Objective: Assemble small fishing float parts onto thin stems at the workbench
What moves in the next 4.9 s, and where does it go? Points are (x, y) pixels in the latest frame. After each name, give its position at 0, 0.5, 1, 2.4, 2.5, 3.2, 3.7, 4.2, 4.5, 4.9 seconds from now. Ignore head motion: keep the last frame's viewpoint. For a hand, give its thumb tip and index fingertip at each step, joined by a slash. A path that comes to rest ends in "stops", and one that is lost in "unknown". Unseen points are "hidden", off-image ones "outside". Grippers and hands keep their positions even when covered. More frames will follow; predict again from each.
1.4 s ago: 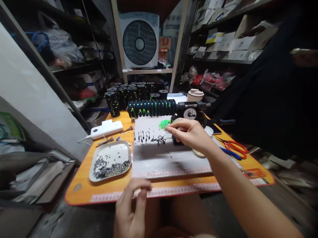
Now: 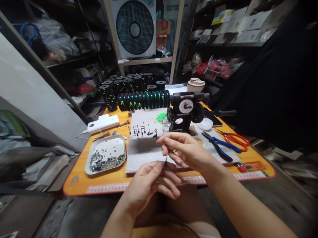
black float parts on thin stem: (165, 163) (168, 166) (167, 162) (156, 161) (156, 161) (152, 166) (153, 163) (157, 157) (155, 158) (159, 162)
tiny metal swivel: hidden hidden hidden hidden hidden hidden hidden hidden (147, 181) (150, 190)
left hand: (166, 161)/(176, 171) (165, 186)/(176, 211) (168, 187)/(178, 193) (150, 133)/(159, 133) (151, 137)/(160, 137) (150, 191)/(157, 197) (118, 189)/(125, 197) (109, 152)/(110, 153) (147, 178)/(148, 175) (152, 190)/(153, 190)
right hand: (164, 138)/(157, 141) (167, 142)/(165, 149) (166, 141)/(165, 148) (173, 144)/(167, 140) (173, 144)/(167, 139) (166, 188)/(153, 182) (142, 199)/(138, 206) (154, 186)/(151, 189) (158, 187)/(162, 196) (161, 201)/(164, 206)

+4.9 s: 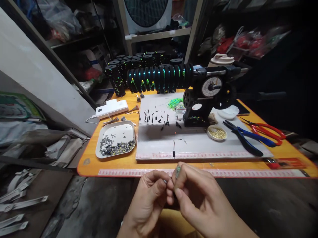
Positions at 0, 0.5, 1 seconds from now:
right hand: (177, 192)/(182, 200) (179, 198)/(184, 205) (176, 194)/(181, 202)

